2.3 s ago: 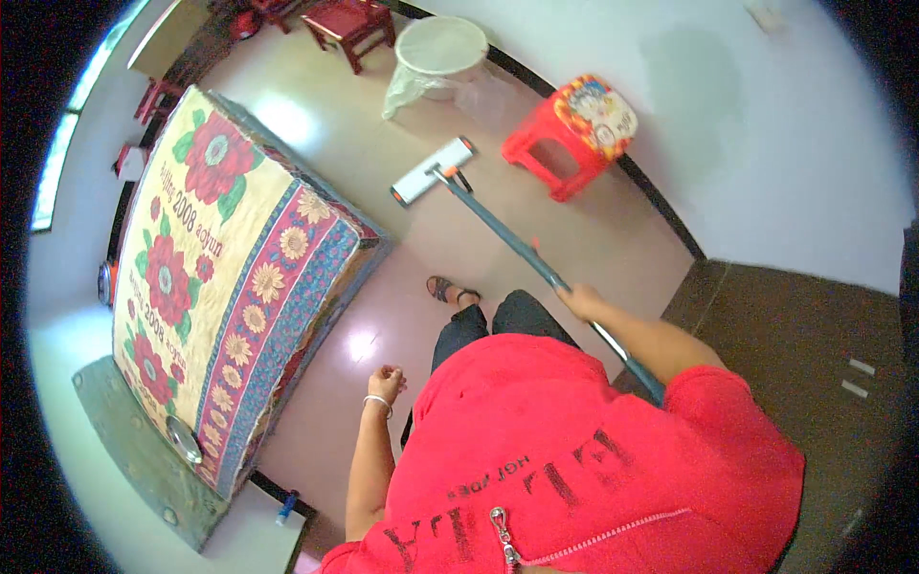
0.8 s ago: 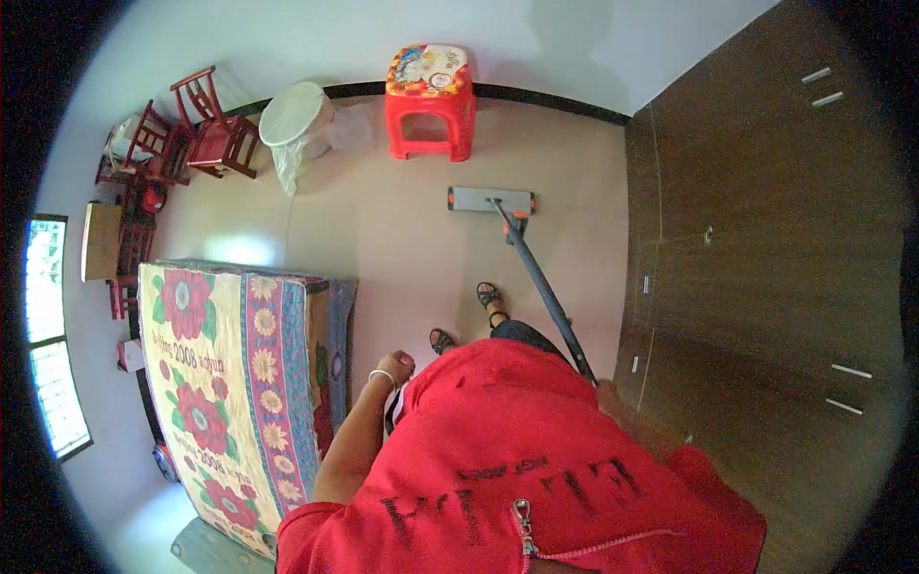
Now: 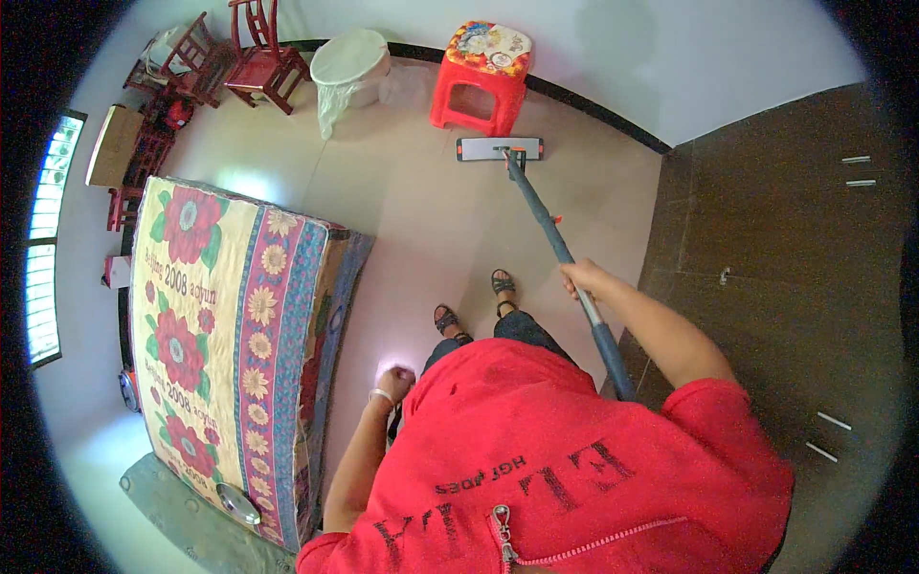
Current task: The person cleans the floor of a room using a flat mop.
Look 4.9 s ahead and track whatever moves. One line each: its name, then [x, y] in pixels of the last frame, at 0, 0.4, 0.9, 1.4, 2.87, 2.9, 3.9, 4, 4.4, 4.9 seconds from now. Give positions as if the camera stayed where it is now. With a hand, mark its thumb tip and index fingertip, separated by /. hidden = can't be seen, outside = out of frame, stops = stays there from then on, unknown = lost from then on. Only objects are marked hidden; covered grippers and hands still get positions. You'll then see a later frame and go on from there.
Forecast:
flat mop with grey handle: [549, 227] [478, 204] [413, 207] [401, 144] [392, 180] [389, 182] [416, 311] [412, 306] [379, 214] [447, 273]
left hand: [409, 373]/[409, 375] [428, 381]/[432, 330] [259, 363]/[252, 329] [214, 228]/[218, 196] [196, 351]/[193, 335] [198, 361]/[195, 346] [376, 556]/[361, 538] [404, 555]/[388, 538] [479, 348]/[460, 353] [532, 481]/[506, 471]
right hand: [561, 266]/[565, 280] [457, 219]/[457, 227] [395, 222]/[398, 223] [389, 170]/[385, 180] [354, 227]/[356, 238] [352, 228]/[354, 240] [393, 344]/[402, 364] [391, 341]/[403, 358] [371, 260]/[380, 266] [446, 341]/[456, 347]

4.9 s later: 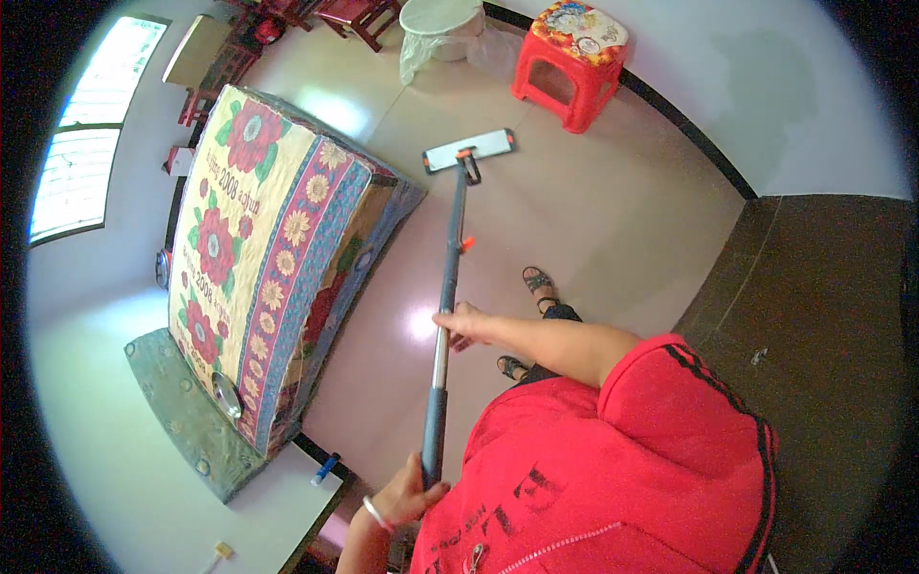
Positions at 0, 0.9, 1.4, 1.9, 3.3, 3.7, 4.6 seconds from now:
flat mop with grey handle: [452, 251] [423, 435] [467, 336] [407, 478] [415, 256] [392, 224] [478, 401]
left hand: [446, 482]/[432, 461] outside [466, 504]/[454, 501] outside [444, 437]/[433, 443] [440, 385]/[426, 385] [476, 571]/[466, 571]
right hand: [436, 316]/[445, 325] [423, 462]/[429, 466] [469, 346]/[474, 351] [404, 503]/[413, 506] [415, 291]/[432, 280] [404, 268]/[418, 255] [472, 440]/[475, 443]

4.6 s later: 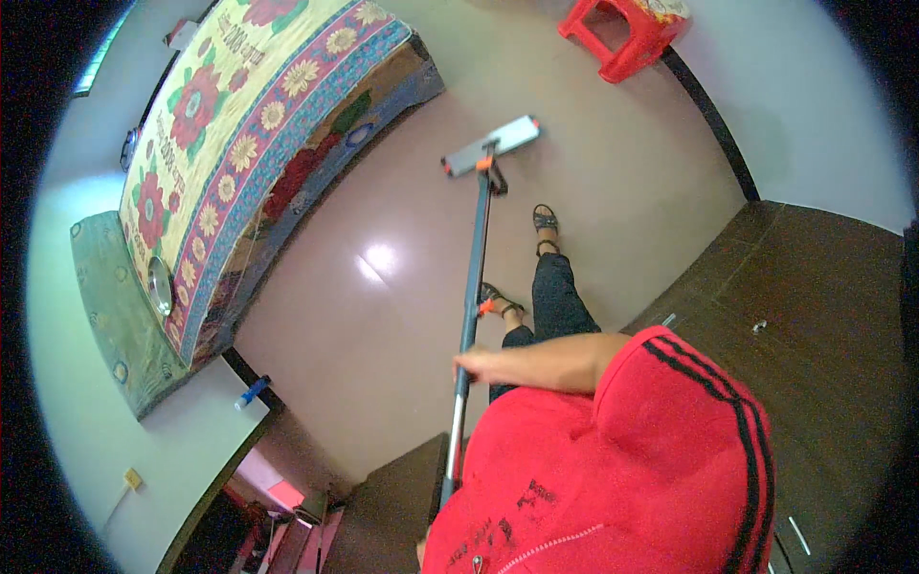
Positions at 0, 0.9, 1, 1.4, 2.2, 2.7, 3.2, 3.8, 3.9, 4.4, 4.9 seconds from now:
flat mop with grey handle: [471, 304] [594, 173] [621, 141] [636, 170] [712, 196] [570, 266] [558, 251] [645, 256] [638, 263] [501, 326] [507, 260]
left hand: [442, 533]/[428, 532] [473, 359]/[465, 354] [517, 307]/[503, 311] [487, 260]/[473, 240] [616, 248]/[608, 232] [349, 308]/[348, 283] [348, 362]/[337, 351] [485, 319]/[476, 301] [470, 329]/[461, 310] [278, 358]/[283, 339] [314, 380]/[302, 367]
right hand: [453, 356]/[455, 361] [543, 203]/[553, 211] [571, 166]/[582, 176] [597, 179]/[588, 196] [676, 199]/[672, 212] [514, 255]/[501, 269] [499, 253]/[491, 268] [598, 242]/[587, 251] [592, 250]/[581, 259] [445, 302]/[435, 309] [447, 265]/[444, 275]

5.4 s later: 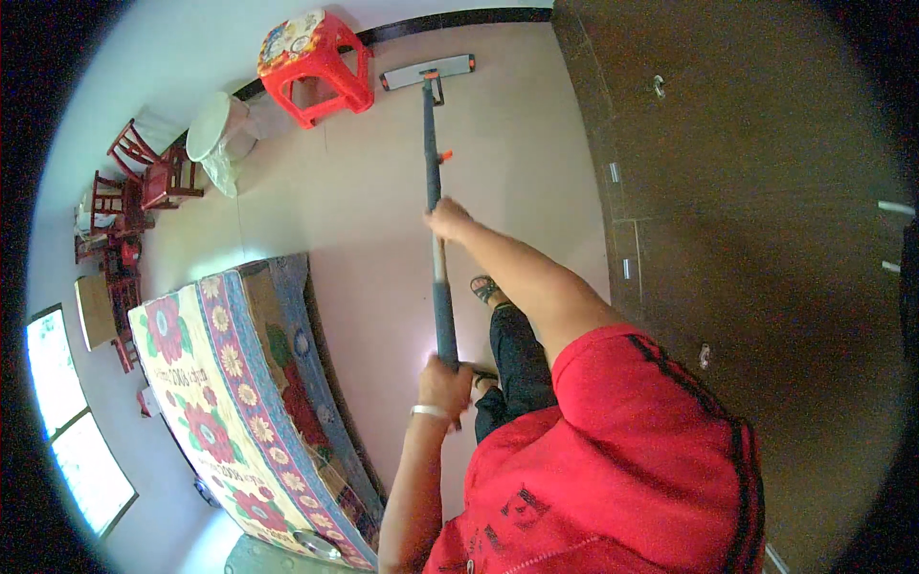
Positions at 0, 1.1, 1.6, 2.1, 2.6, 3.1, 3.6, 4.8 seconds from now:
flat mop with grey handle: [432, 165] [429, 177] [424, 436] [415, 417] [442, 513] [450, 528] [479, 361] [466, 485]
left hand: [465, 372]/[452, 374] [509, 361]/[496, 366] outside [518, 547]/[510, 547] outside outside [525, 486]/[517, 476] outside
right hand: [426, 219]/[443, 215] [450, 209]/[458, 212] [440, 484]/[458, 477] [449, 420]/[463, 421] [474, 510]/[484, 504] [479, 513]/[487, 505] [487, 322]/[493, 320] [481, 465]/[489, 461]

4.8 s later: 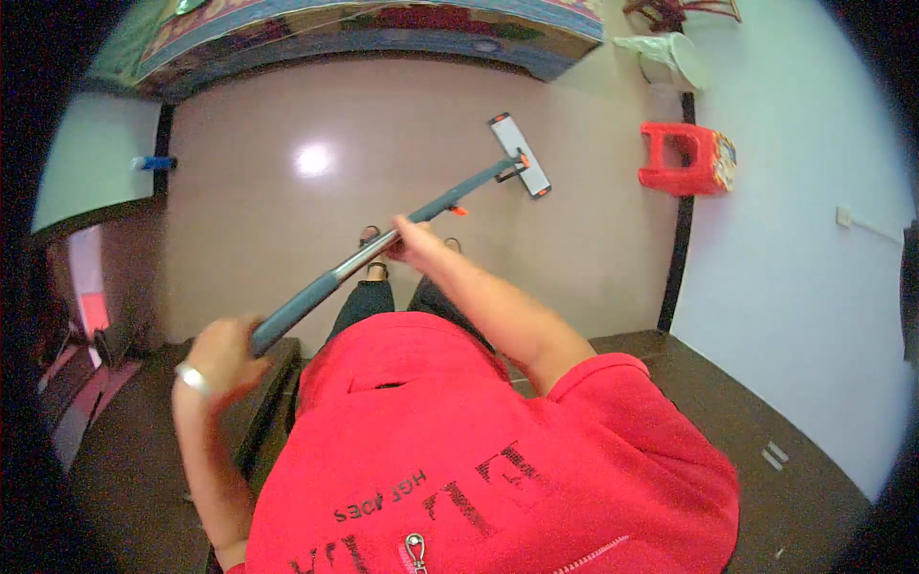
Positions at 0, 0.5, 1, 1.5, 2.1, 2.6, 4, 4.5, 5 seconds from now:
flat mop with grey handle: [439, 205] [573, 266] [411, 192] [601, 242] [609, 313] [492, 270] [384, 248] [386, 178] [464, 204]
left hand: [264, 359]/[261, 334] [459, 323]/[458, 307] [104, 281]/[104, 239] [470, 311]/[454, 304] [509, 307]/[504, 297] [311, 153]/[322, 130] [231, 43]/[259, 27] [160, 65]/[164, 50] [237, 149]/[245, 131]
right hand: [396, 218]/[396, 228] [540, 265]/[530, 273] [311, 191]/[305, 202] [536, 223]/[527, 232] [574, 285]/[561, 290] [450, 220]/[431, 223] [371, 185]/[367, 180] [348, 116]/[335, 113] [407, 156]/[389, 163]

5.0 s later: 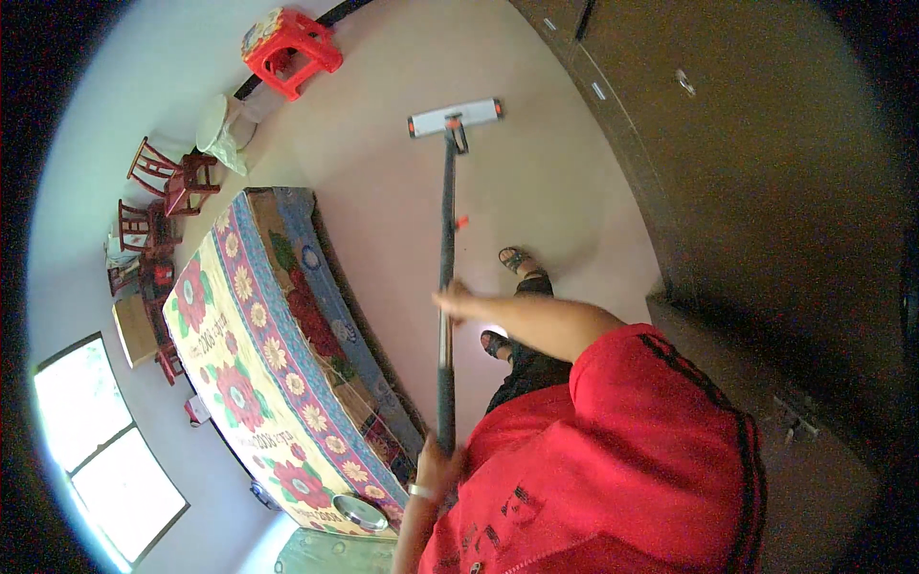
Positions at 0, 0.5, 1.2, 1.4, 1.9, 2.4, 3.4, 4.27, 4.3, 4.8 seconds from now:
flat mop with grey handle: [448, 230] [437, 248] [473, 324] [518, 400] [416, 355] [529, 440] [553, 340] [496, 193] [501, 209] [506, 286]
left hand: [458, 448]/[446, 444] [480, 457]/[475, 460] [547, 493]/[550, 501] [591, 548]/[594, 553] [534, 469]/[546, 475] [643, 535]/[640, 538] [580, 512]/[569, 515] [516, 397]/[502, 397] [509, 418]/[494, 414] [422, 500]/[411, 494]
right hand: [431, 295]/[444, 305] [437, 319]/[451, 328] [500, 392]/[514, 362] [544, 475]/[558, 469] [450, 369]/[456, 364] [573, 480]/[576, 461] [566, 414]/[573, 413] [494, 244]/[510, 241] [494, 263]/[511, 259] [473, 331]/[477, 337]

